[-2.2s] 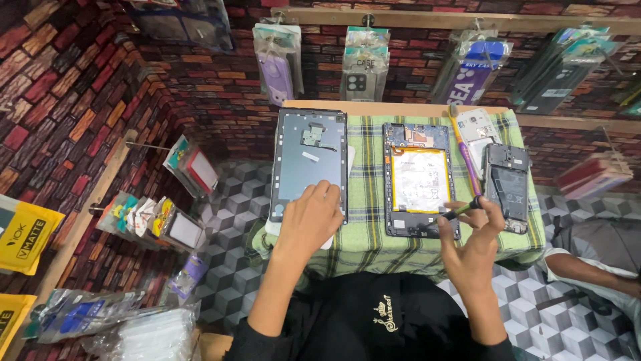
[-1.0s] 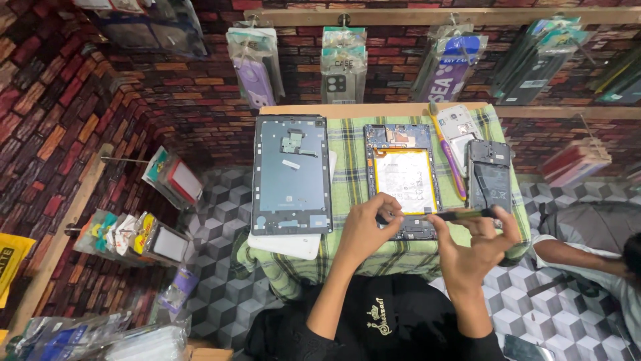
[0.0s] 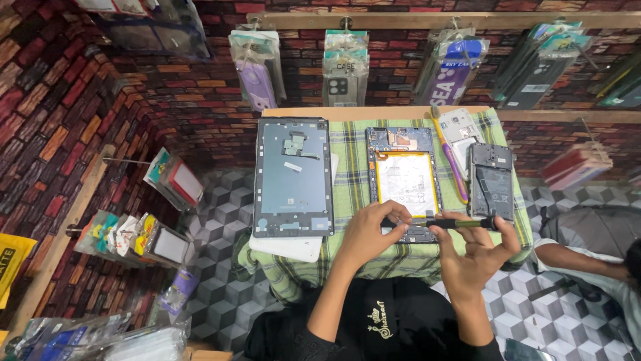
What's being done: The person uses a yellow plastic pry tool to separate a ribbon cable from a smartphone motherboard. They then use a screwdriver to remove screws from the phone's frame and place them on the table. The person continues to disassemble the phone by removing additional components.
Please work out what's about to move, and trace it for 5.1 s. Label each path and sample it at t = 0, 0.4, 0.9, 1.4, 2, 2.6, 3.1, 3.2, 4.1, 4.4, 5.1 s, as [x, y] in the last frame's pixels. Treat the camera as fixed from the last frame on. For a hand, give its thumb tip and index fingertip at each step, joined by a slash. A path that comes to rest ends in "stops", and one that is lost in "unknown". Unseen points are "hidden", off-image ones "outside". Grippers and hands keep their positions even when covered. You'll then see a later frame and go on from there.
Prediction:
black and green screwdriver: [460, 224] [473, 232] [461, 232] [456, 234] [460, 229] [460, 230] [460, 230] [461, 233] [447, 233] [454, 233] [450, 241]
left hand: [409, 228]/[406, 217] [405, 218]/[402, 210] [404, 216]/[403, 211] [404, 217]/[404, 212] [429, 293]/[431, 288] [423, 358]/[432, 351] [362, 309]/[370, 299] [328, 262]/[333, 251] [323, 209]/[320, 208] [384, 233]/[381, 228] [398, 224]/[396, 215]
right hand: [435, 228]/[488, 218] [453, 238]/[501, 222] [443, 237]/[481, 222] [441, 239]/[479, 223] [446, 234]/[485, 218] [450, 239]/[489, 222] [442, 238]/[486, 224] [444, 235]/[487, 226] [435, 239]/[473, 227] [439, 240]/[480, 227] [429, 241]/[476, 235]

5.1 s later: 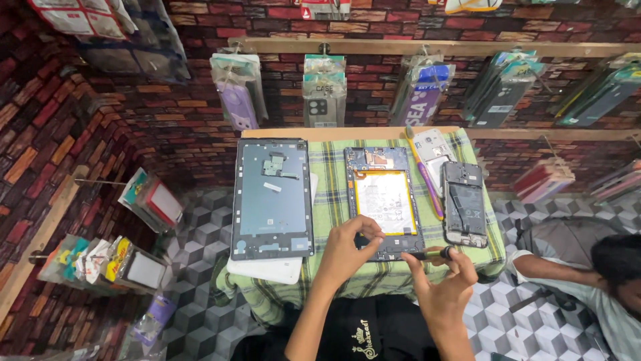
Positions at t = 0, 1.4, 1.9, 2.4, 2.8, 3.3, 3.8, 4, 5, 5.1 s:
black and green screwdriver: [430, 255] [438, 252] [435, 254] [433, 253] [439, 252] [446, 253] [443, 254] [441, 257] [429, 259] [424, 256]
left hand: [380, 240]/[377, 231] [391, 251]/[392, 241] [389, 236]/[389, 226] [387, 233]/[387, 225] [389, 248]/[398, 239] [397, 252]/[398, 247] [394, 251]/[395, 247] [393, 249]/[395, 247] [391, 237]/[396, 235] [390, 239]/[395, 235]
right hand: [410, 256]/[454, 248] [414, 255]/[466, 251] [413, 259]/[457, 248] [412, 258]/[454, 247] [417, 256]/[465, 248] [422, 254]/[475, 251] [420, 254]/[470, 255] [419, 255]/[467, 258] [411, 262]/[451, 252] [411, 263]/[446, 250]

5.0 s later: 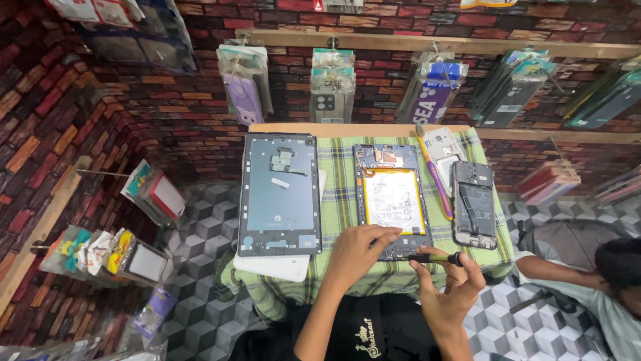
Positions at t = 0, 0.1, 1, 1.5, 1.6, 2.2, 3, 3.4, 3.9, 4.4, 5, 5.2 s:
black and green screwdriver: [434, 259] [428, 256] [425, 244] [422, 246] [423, 246] [426, 249] [430, 244] [437, 241] [439, 239] [439, 239] [435, 241] [441, 246]
left hand: [396, 236]/[400, 234] [395, 237]/[399, 234] [393, 235]/[398, 233] [394, 235]/[398, 234] [394, 234]/[398, 233] [393, 234]/[399, 234] [349, 239]/[350, 225] [326, 242]/[322, 232] [319, 230]/[320, 226] [323, 234]/[322, 230] [384, 244]/[377, 241] [399, 233]/[393, 229]
right hand: [415, 261]/[457, 252] [415, 262]/[452, 250] [417, 254]/[449, 234] [411, 252]/[444, 237] [415, 255]/[445, 238] [413, 255]/[449, 242] [418, 251]/[454, 236] [419, 249]/[462, 235] [423, 247]/[467, 232] [422, 246]/[463, 230] [422, 250]/[458, 232] [425, 252]/[467, 237]

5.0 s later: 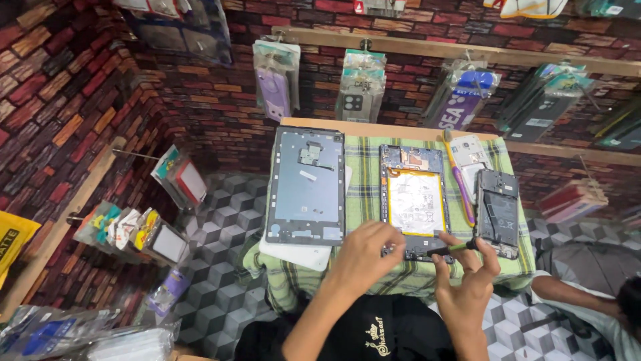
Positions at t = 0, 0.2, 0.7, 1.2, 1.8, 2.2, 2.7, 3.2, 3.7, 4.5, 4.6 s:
black and green screwdriver: [452, 249] [457, 254] [480, 257] [474, 258] [476, 259] [472, 261] [471, 262] [467, 264] [459, 249] [442, 239] [437, 235]
left hand: [400, 246]/[394, 243] [416, 238]/[410, 233] [413, 247]/[409, 236] [412, 245]/[411, 236] [413, 244]/[411, 232] [413, 244]/[410, 231] [412, 244]/[411, 231] [411, 243]/[412, 230] [398, 224]/[397, 210] [400, 224]/[398, 208] [403, 225]/[398, 208]
right hand: [438, 257]/[477, 242] [440, 259]/[486, 248] [459, 257]/[522, 261] [452, 258]/[513, 259] [454, 256]/[512, 261] [450, 259]/[509, 267] [449, 259]/[504, 268] [446, 260]/[498, 269] [441, 250]/[489, 249] [429, 244]/[464, 234] [431, 242]/[459, 229]

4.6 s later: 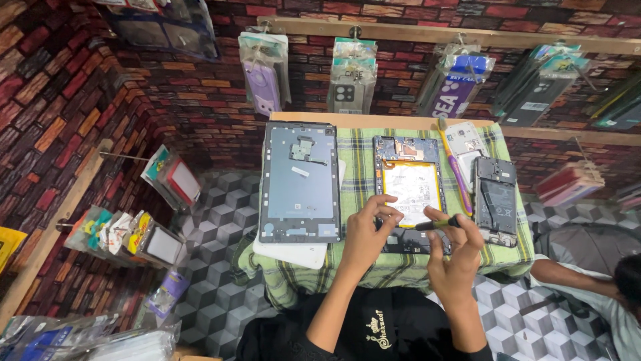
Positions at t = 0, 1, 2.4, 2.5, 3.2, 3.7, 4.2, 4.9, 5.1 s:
black and green screwdriver: [435, 225] [435, 216] [443, 213] [443, 218] [454, 222] [459, 229] [459, 231] [429, 240] [427, 238]
left hand: [400, 216]/[394, 199] [397, 216]/[394, 198] [399, 217]/[394, 196] [402, 217]/[396, 196] [402, 221]/[396, 199] [411, 228]/[406, 206] [406, 226]/[408, 208] [395, 207]/[396, 197] [391, 205]/[394, 194]
right hand: [429, 232]/[456, 218] [429, 220]/[463, 203] [430, 221]/[470, 203] [428, 221]/[472, 207] [436, 224]/[483, 214] [441, 230]/[492, 226] [439, 233]/[490, 228] [414, 245]/[452, 233] [413, 244]/[452, 231]

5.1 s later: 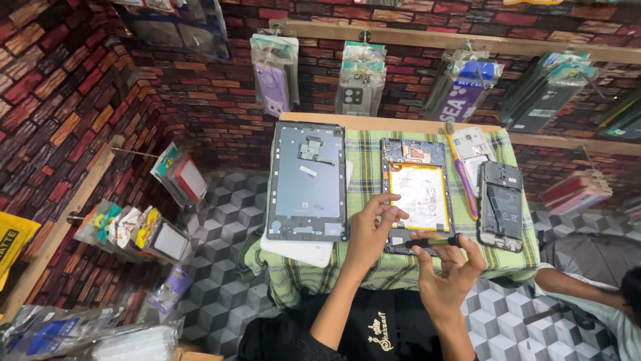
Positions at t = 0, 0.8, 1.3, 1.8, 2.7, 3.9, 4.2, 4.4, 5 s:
black and green screwdriver: [432, 242] [411, 234] [416, 235] [416, 234] [411, 232] [409, 239] [410, 234] [412, 233] [409, 229]
left hand: [396, 208]/[399, 197] [394, 205]/[399, 196] [393, 205]/[398, 197] [390, 204]/[398, 197] [388, 204]/[397, 197] [388, 207]/[396, 201] [387, 206]/[396, 201] [385, 205]/[395, 200] [314, 210]/[315, 203]
right hand: [417, 248]/[456, 235] [407, 242]/[434, 224] [408, 239]/[443, 222] [406, 240]/[438, 222] [401, 239]/[436, 220] [399, 244]/[431, 231] [400, 242]/[434, 226] [403, 243]/[433, 226] [393, 240]/[427, 222]

